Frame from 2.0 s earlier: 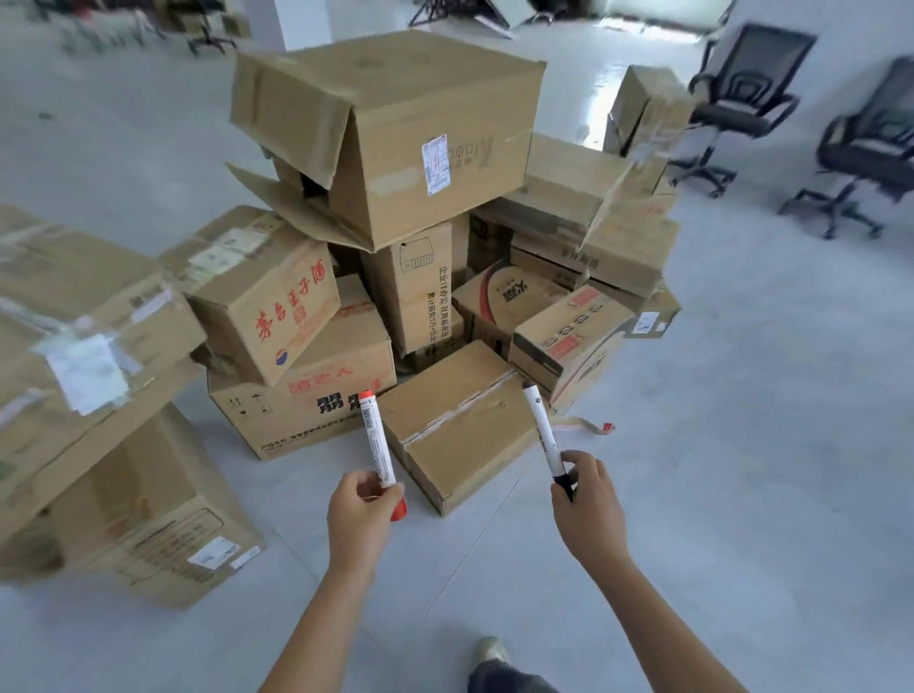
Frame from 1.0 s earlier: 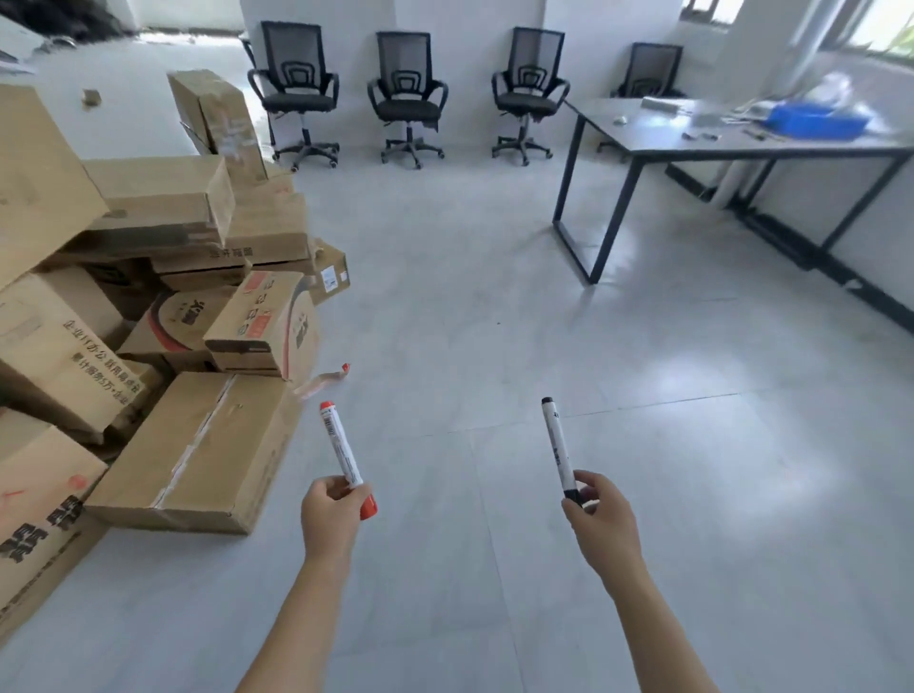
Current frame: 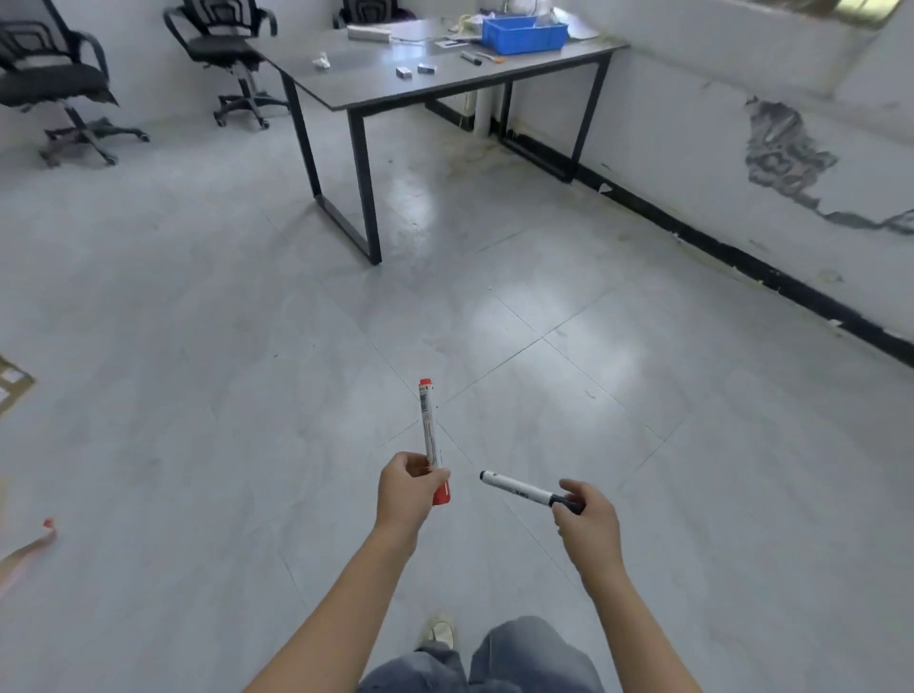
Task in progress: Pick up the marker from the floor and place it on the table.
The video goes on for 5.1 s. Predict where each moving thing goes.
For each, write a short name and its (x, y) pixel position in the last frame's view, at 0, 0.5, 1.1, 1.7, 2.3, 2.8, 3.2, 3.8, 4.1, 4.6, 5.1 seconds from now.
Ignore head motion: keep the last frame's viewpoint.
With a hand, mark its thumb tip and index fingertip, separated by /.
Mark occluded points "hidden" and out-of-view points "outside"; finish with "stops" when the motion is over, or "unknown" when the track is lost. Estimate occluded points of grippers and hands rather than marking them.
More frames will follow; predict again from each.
red-capped white marker: (431, 440) (498, 302) (474, 198) (440, 147) (460, 103) (447, 56) (451, 56) (457, 54) (455, 55) (455, 55) hidden
black-capped white marker: (531, 492) (598, 306) (542, 205) (498, 161) (499, 110) (483, 60) (472, 61) (463, 62) (462, 62) (462, 62) hidden
left hand: (442, 469)/(433, 464) (508, 320)/(499, 319) (480, 212)/(477, 208) (448, 161)/(446, 156) (466, 115)/(464, 109) (452, 67)/(449, 62) (454, 67)/(450, 59) (459, 62)/(460, 60) (448, 68)/(446, 69) (433, 89)/(437, 80) (433, 117)/(436, 111)
right hand: (559, 508)/(556, 484) (609, 309)/(610, 297) (551, 211)/(549, 199) (507, 163)/(502, 153) (506, 109)/(504, 100) (488, 61)/(485, 53) (478, 60)/(475, 55) (472, 56)/(472, 60) (466, 57)/(464, 58) (443, 64)/(431, 60) (425, 97)/(418, 104)

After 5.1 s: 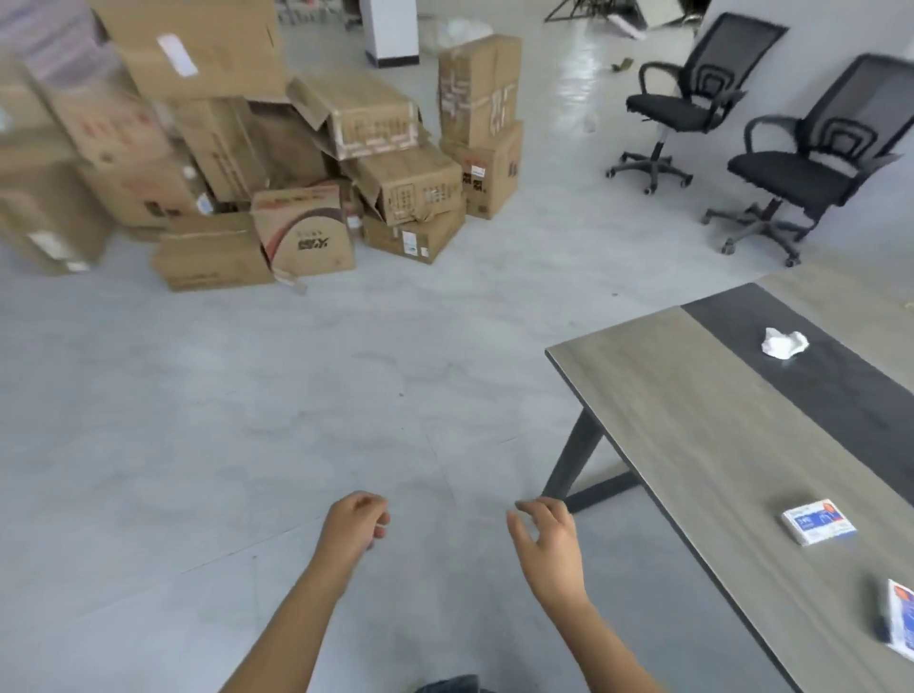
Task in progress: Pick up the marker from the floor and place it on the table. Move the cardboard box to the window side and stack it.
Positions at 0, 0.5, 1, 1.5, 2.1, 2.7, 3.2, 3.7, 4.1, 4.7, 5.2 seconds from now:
left hand: (382, 500)/(389, 508) (270, 482)/(277, 485) (286, 349)/(295, 348) (237, 333)/(246, 332) (77, 281)/(81, 278) outside outside outside outside outside outside
right hand: (512, 509)/(514, 498) (390, 430)/(392, 431) (360, 329)/(360, 334) (312, 301)/(315, 309) (158, 263)/(159, 266) (30, 207)/(35, 213) outside/(3, 206) outside outside outside outside

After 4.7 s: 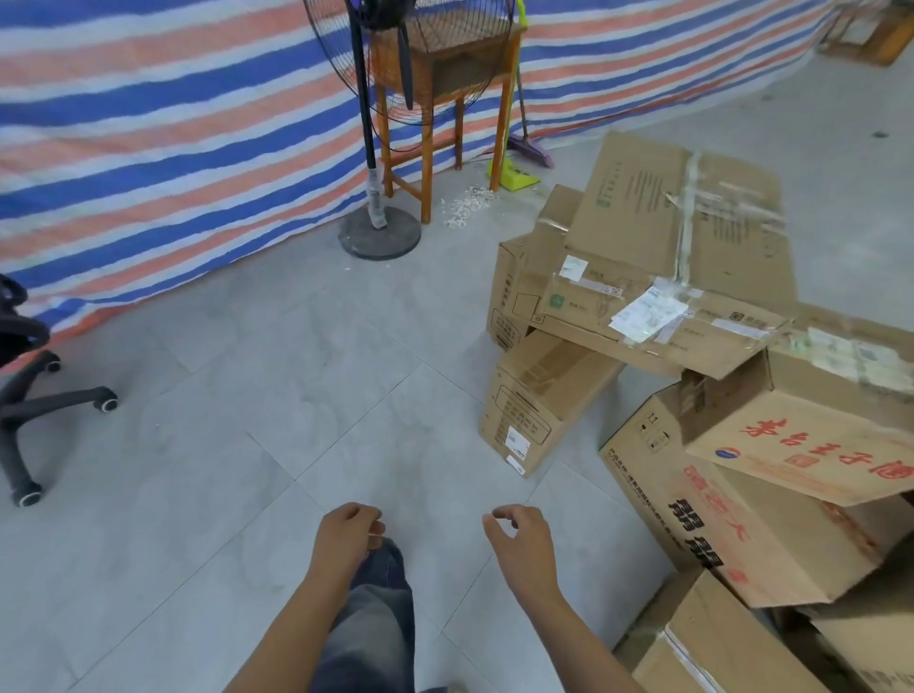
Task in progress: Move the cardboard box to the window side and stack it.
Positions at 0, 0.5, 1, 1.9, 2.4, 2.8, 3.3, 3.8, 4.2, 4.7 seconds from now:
large taped cardboard box with shipping labels: (678, 246) (678, 246) (678, 246) (678, 246) (647, 248) (655, 248) (685, 232) (499, 247) (309, 281) (100, 447)
left hand: (373, 513)/(384, 521) (359, 315)/(362, 315) (412, 229)/(415, 231) (520, 149)/(518, 151) (596, 144)/(606, 135) (616, 145)/(622, 144) (722, 57)/(752, 57) (682, 53)/(749, 78) (479, 91)/(525, 135) (183, 367)/(220, 422)
right hand: (486, 511)/(489, 507) (449, 343)/(453, 347) (486, 260)/(492, 268) (546, 211)/(559, 225) (565, 244)/(572, 268) (575, 233)/(582, 261) (651, 131)/(653, 150) (353, 47)/(341, 75) (20, 51)/(9, 85) outside

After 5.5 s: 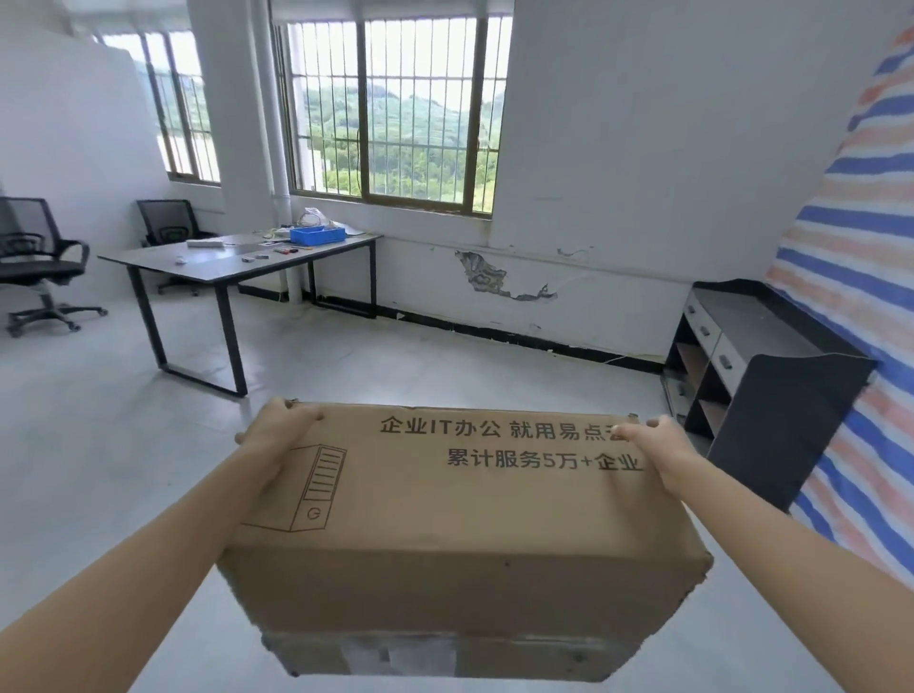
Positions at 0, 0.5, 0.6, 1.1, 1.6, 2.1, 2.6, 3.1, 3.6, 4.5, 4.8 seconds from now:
large taped cardboard box with shipping labels: (464, 529) (498, 415) (488, 402) (427, 338) (426, 311) (399, 286) (372, 272) (377, 268) (381, 257) (395, 257) (399, 265)
left hand: (321, 409)/(303, 412) (394, 346)/(380, 351) (390, 342)/(376, 346) (356, 298)/(355, 301) (367, 279)/(359, 284) (344, 264)/(340, 270) (326, 258)/(322, 263) (341, 249)/(336, 256) (349, 243)/(343, 248) (372, 252)/(371, 251) (377, 258)/(376, 259)
right hand: (610, 430)/(643, 423) (575, 350)/(592, 353) (564, 349)/(579, 352) (490, 300)/(497, 301) (475, 285)/(479, 288) (440, 271)/(446, 274) (413, 263)/(420, 265) (412, 263)/(414, 265) (416, 258)/(416, 259) (425, 263)/(424, 264) (425, 271)/(427, 275)

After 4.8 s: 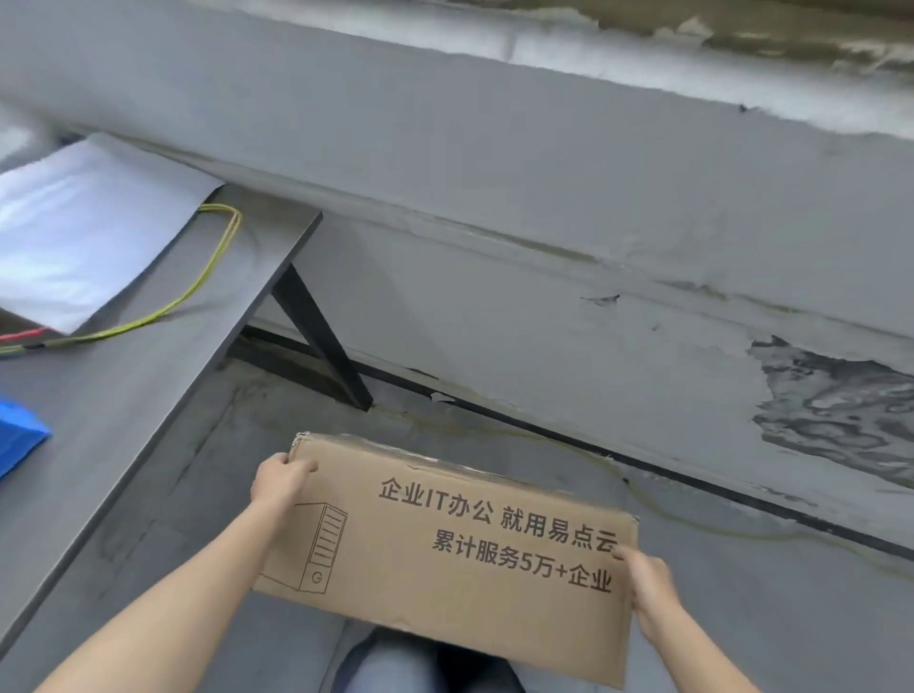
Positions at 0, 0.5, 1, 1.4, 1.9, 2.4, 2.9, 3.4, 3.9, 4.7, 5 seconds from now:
large taped cardboard box with shipping labels: (450, 554) (445, 460) (441, 410) (441, 402) (440, 408) (440, 408) hidden hidden hidden hidden hidden
left hand: (314, 465)/(307, 465) (351, 389)/(341, 386) (365, 376)/(348, 355) (362, 404)/(349, 374) (433, 412)/(443, 410) (746, 610)/(762, 627) outside unknown
right hand: (607, 553)/(610, 562) (562, 482)/(559, 476) (522, 432)/(551, 415) (521, 436)/(546, 414) (557, 507)/(565, 499) outside outside unknown

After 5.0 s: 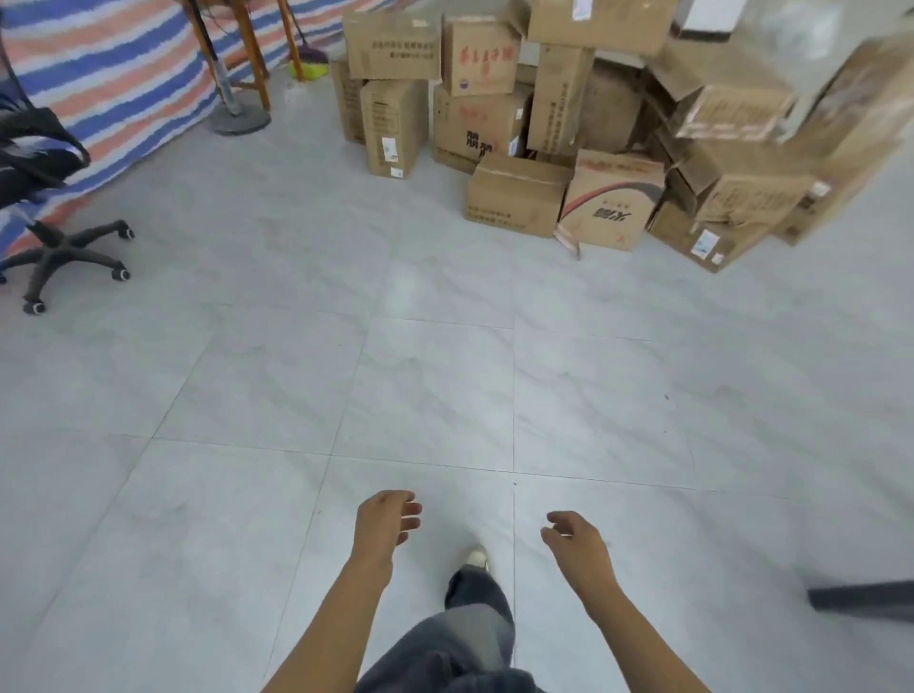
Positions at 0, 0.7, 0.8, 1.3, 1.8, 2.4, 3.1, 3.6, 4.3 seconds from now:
left hand: (407, 499)/(415, 501) (508, 290)/(514, 294) (518, 257)/(523, 260) (522, 213)/(525, 220) (556, 143)/(560, 143) (530, 102)/(533, 105) (498, 94)/(499, 101) (485, 96)/(486, 98) (477, 185)/(466, 189)
right hand: (546, 531)/(544, 516) (603, 297)/(601, 297) (604, 262)/(602, 263) (593, 217)/(590, 221) (619, 160)/(616, 165) (593, 112)/(588, 119) (565, 110)/(564, 117) (549, 129)/(551, 136) (548, 208)/(556, 209)

